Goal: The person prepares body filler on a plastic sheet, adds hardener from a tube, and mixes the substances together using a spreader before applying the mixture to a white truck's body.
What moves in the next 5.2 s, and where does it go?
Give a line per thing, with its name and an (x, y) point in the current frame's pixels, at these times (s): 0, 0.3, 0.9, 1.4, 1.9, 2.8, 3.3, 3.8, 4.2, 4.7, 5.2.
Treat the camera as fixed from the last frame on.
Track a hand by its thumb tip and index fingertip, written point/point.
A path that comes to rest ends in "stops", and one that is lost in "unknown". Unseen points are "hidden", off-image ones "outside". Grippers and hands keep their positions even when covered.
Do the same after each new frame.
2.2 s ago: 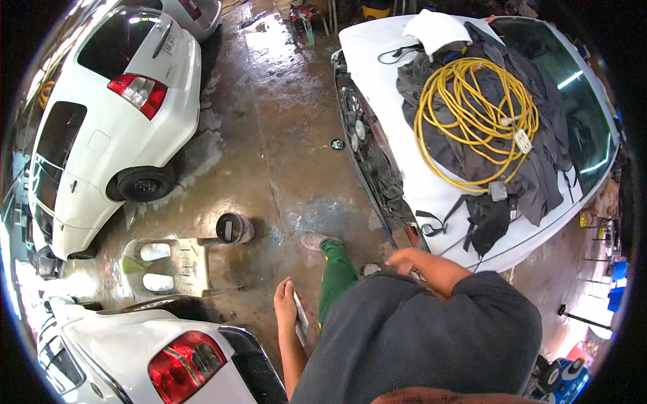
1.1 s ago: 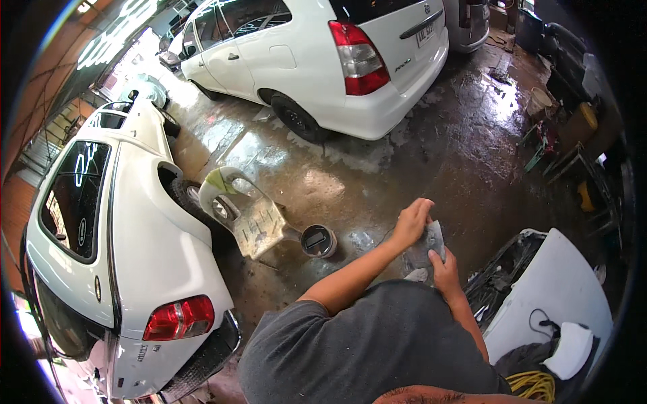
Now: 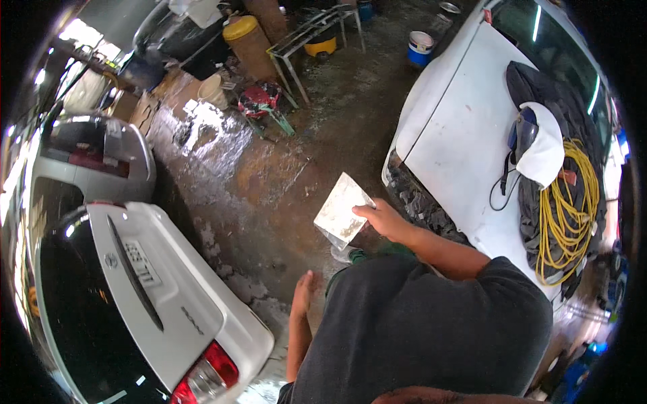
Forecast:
dark gray rectangular mixing sheet: (337, 238) (314, 205) (365, 68) (376, 46) (377, 38) hidden hidden hidden hidden outside outside
light gray rectangular spreader: (344, 208) (330, 178) (368, 66) (380, 44) (381, 35) (369, 7) (376, 13) (361, 7) (372, 14) outside outside
left hand: (314, 273)/(320, 275) (290, 208)/(297, 208) (293, 142)/(295, 145) (295, 100)/(295, 105) outside outside outside outside outside outside outside/(324, 1)
right hand: (355, 208)/(351, 214) (340, 175)/(336, 179) (378, 63)/(375, 68) (387, 41)/(386, 46) (384, 33)/(384, 37) (372, 4)/(371, 7) (377, 9)/(378, 13) (363, 4)/(364, 8) (374, 11)/(375, 15) outside outside

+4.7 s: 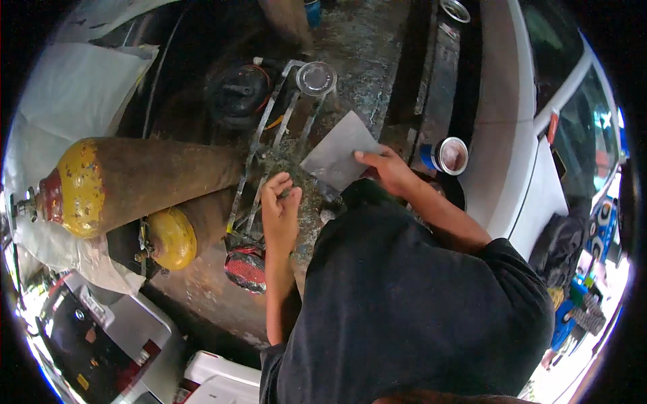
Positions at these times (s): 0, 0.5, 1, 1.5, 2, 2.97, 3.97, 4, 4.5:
dark gray rectangular mixing sheet: (327, 188) (332, 243) (368, 148) (434, 79) (470, 77) (485, 90) (485, 77) (486, 77) (490, 86)
light gray rectangular spreader: (342, 151) (355, 210) (453, 155) (459, 155) (444, 209) (418, 173) (429, 163) stops
left hand: (295, 190)/(289, 177) (317, 221)/(329, 216) (360, 166)/(345, 144) (431, 86)/(430, 74) (468, 70)/(473, 74) (500, 86)/(492, 90) (497, 81)/(489, 80) (498, 81)/(490, 81) (502, 90)/(496, 89)
right hand: (359, 153)/(351, 151) (381, 208)/(365, 197) (461, 163)/(453, 153) (463, 164)/(462, 158) (436, 213)/(436, 209) (416, 176)/(413, 180) (423, 165)/(424, 169) stops

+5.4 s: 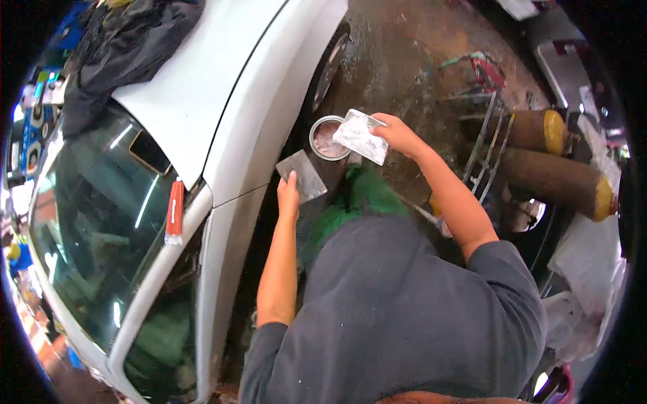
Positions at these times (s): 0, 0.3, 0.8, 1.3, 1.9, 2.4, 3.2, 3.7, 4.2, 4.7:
dark gray rectangular mixing sheet: (301, 177) (330, 136) (329, 133) (315, 139) (324, 139) (363, 174) (464, 163) (477, 185) (465, 212) (451, 196)
light gray rectangular spreader: (361, 136) (388, 133) (369, 137) (362, 147) (365, 142) (402, 180) (493, 182) (477, 229) (477, 221) (507, 226)
left hand: (292, 172)/(295, 168) (314, 128)/(325, 128) (319, 127)/(324, 117) (299, 133)/(305, 127) (308, 131)/(315, 125) (351, 166)/(360, 155) (461, 178)/(460, 165) (474, 193)/(469, 174) (458, 210)/(456, 193) (452, 198)/(446, 183)
right hand: (371, 131)/(365, 123) (398, 128)/(394, 111) (405, 143)/(391, 126) (385, 151)/(381, 144) (376, 155)/(355, 144) (406, 203)/(393, 195) (494, 202)/(488, 188) (477, 245)/(470, 236) (474, 229)/(477, 219) (503, 239)/(511, 216)

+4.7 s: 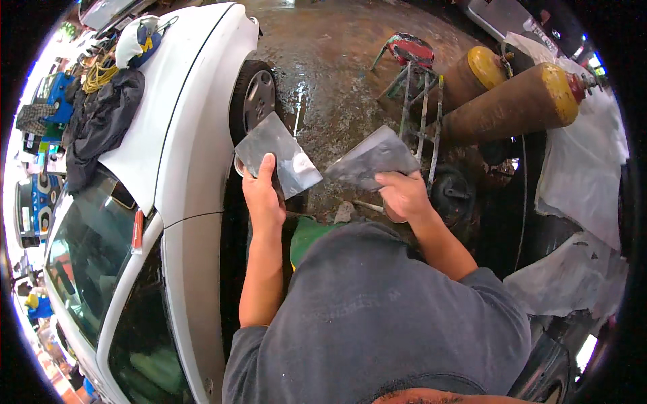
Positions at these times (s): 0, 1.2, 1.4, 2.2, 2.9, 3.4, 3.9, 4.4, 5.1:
dark gray rectangular mixing sheet: (278, 156) (291, 144) (287, 151) (172, 199) (177, 218) (176, 210) (178, 218) (205, 207) (230, 147)
light gray rectangular spreader: (374, 161) (353, 182) (344, 189) (299, 152) (259, 163) (253, 163) (251, 168) (258, 157) (225, 140)
left hand: (271, 155)/(271, 147) (288, 151)/(282, 143) (279, 151)/(274, 138) (159, 207)/(165, 196) (164, 219)/(168, 217) (163, 210)/(168, 212) (166, 217)/(168, 218) (197, 208)/(199, 207) (220, 147)/(228, 141)
right hand: (378, 177)/(374, 148) (365, 205)/(345, 198) (352, 211)/(332, 209) (302, 155)/(301, 142) (260, 159)/(260, 156) (259, 161)/(259, 159) (254, 166)/(252, 165) (260, 151)/(261, 148) (225, 136)/(223, 125)

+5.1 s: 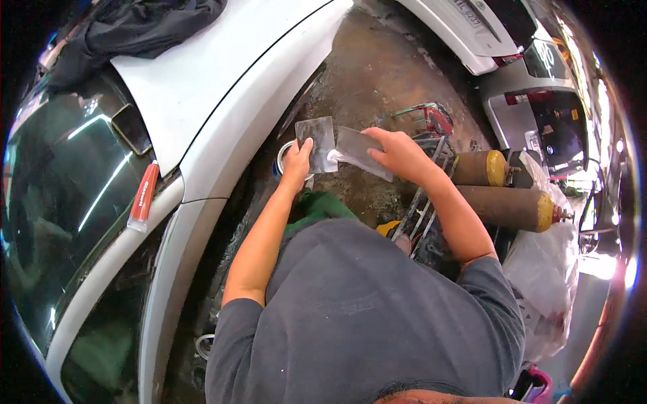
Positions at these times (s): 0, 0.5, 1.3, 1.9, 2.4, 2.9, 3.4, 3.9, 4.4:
dark gray rectangular mixing sheet: (316, 145) (323, 144) (369, 183) (433, 186) (427, 211) (440, 237) (443, 226) (450, 234) (434, 256)
light gray rectangular spreader: (364, 153) (381, 161) (409, 204) (435, 225) (449, 241) (460, 215) (474, 244) (452, 251) (458, 234)
left hand: (308, 139)/(312, 136) (311, 135)/(318, 131) (362, 175)/(366, 167) (435, 186)/(425, 178) (427, 208)/(423, 198) (441, 234)/(436, 223) (445, 226)/(435, 212) (449, 234)/(444, 219) (436, 250)/(432, 242)
right hand: (372, 151)/(368, 135) (402, 175)/(399, 163) (407, 225)/(407, 209) (434, 243)/(429, 233) (439, 254)/(450, 245) (454, 234)/(455, 217) (465, 257)/(478, 241) (445, 261)/(456, 251) (469, 229)/(460, 214)

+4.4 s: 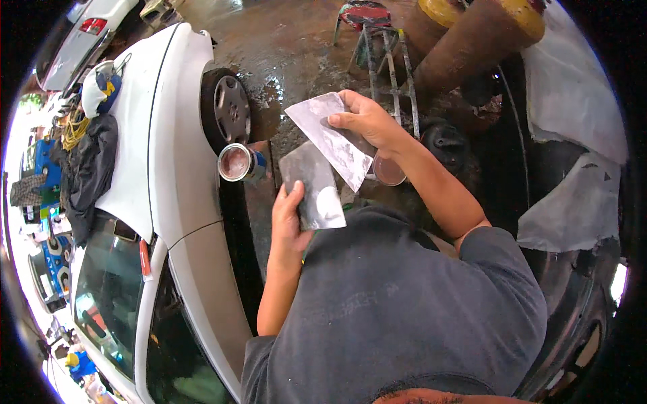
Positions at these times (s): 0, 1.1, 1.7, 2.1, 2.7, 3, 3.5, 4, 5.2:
dark gray rectangular mixing sheet: (312, 186) (324, 180) (266, 183) (229, 169) (239, 59) (241, 5) (203, 0) (150, 19) (160, 38)
light gray rectangular spreader: (330, 136) (308, 141) (244, 154) (217, 143) (230, 45) outside outside (137, 22) (151, 56)
left hand: (297, 181)/(305, 169) (316, 179)/(316, 172) (260, 186)/(258, 177) (224, 172)/(222, 163) (234, 59)/(237, 58) (236, 4)/(238, 5) (200, 1)/(200, 2) (147, 20)/(148, 22) (157, 35)/(163, 42)
right hand: (327, 120)/(323, 108) (339, 148)/(327, 148) (354, 185)/(357, 183) (346, 160)/(350, 162) (347, 115)/(351, 119) (344, 67)/(342, 68) (306, 48)/(311, 49) (246, 12)/(259, 19) (88, 121)/(85, 125)

